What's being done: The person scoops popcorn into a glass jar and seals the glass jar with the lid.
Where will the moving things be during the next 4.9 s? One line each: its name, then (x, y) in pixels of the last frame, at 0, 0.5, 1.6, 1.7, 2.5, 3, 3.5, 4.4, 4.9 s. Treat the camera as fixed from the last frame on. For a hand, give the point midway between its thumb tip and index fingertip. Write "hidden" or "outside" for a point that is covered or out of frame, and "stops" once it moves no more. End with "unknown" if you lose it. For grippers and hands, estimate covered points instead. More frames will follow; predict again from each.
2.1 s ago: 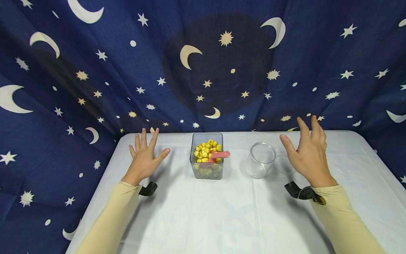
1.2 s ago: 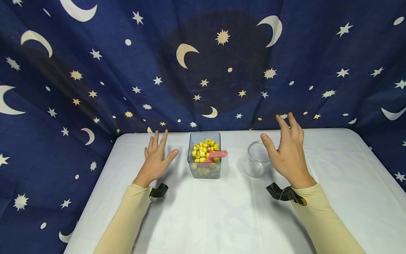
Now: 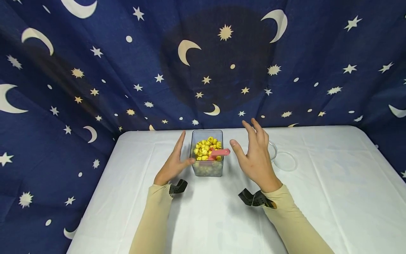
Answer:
left hand: (195, 144) (201, 149) (207, 150) stops
right hand: (244, 131) (234, 136) (229, 148) (230, 147) (232, 146) (231, 145) (232, 143) (233, 143) (236, 142)

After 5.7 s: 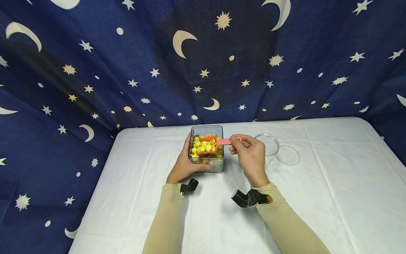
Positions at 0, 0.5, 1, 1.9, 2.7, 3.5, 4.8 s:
pink plastic scoop: (218, 143) (219, 140) (223, 138) (226, 134) (238, 133) (254, 133) (286, 141)
right hand: (239, 138) (241, 136) (246, 133) (251, 129) (267, 129) (284, 131) (319, 140)

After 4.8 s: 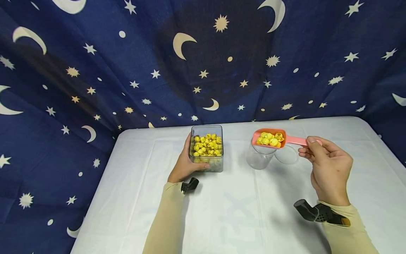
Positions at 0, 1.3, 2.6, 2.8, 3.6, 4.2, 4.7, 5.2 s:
pink plastic scoop: (284, 139) (297, 142) (300, 138) (298, 135) (273, 134) (255, 133) (241, 134) (229, 135)
right hand: (315, 138) (331, 139) (335, 132) (332, 132) (303, 131) (283, 129) (267, 129) (251, 127)

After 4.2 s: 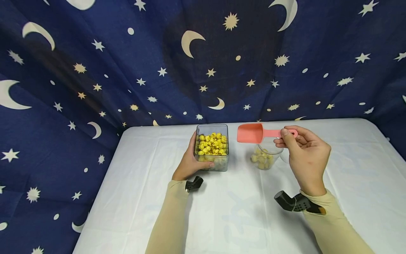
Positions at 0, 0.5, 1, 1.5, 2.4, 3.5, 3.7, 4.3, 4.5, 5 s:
pink plastic scoop: (262, 133) (248, 134) (236, 135) (227, 135) (221, 138) (221, 140) (221, 138) (215, 140) stops
right hand: (291, 129) (275, 130) (259, 127) (246, 128) (230, 137) (231, 139) (230, 138) (226, 138) (229, 139) (225, 140)

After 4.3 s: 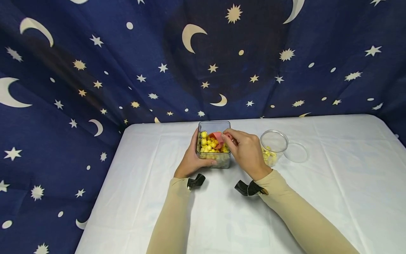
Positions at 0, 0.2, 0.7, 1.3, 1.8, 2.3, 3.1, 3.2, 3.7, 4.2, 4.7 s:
right hand: (229, 136) (231, 137) (228, 138) (229, 138) (227, 137) (235, 133) (233, 133) (235, 132) (231, 133) (240, 131) (237, 131)

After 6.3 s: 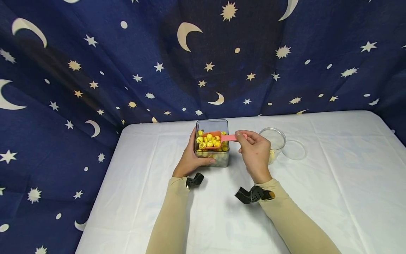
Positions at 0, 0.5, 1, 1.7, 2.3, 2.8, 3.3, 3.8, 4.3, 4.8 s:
pink plastic scoop: (221, 139) (220, 139) (221, 140) (223, 138) (224, 136) (224, 136) (226, 134) (229, 134) (236, 132) (242, 130)
right hand: (244, 132) (242, 133) (244, 136) (246, 135) (248, 136) (248, 136) (252, 134) (255, 133) (263, 130) (269, 128)

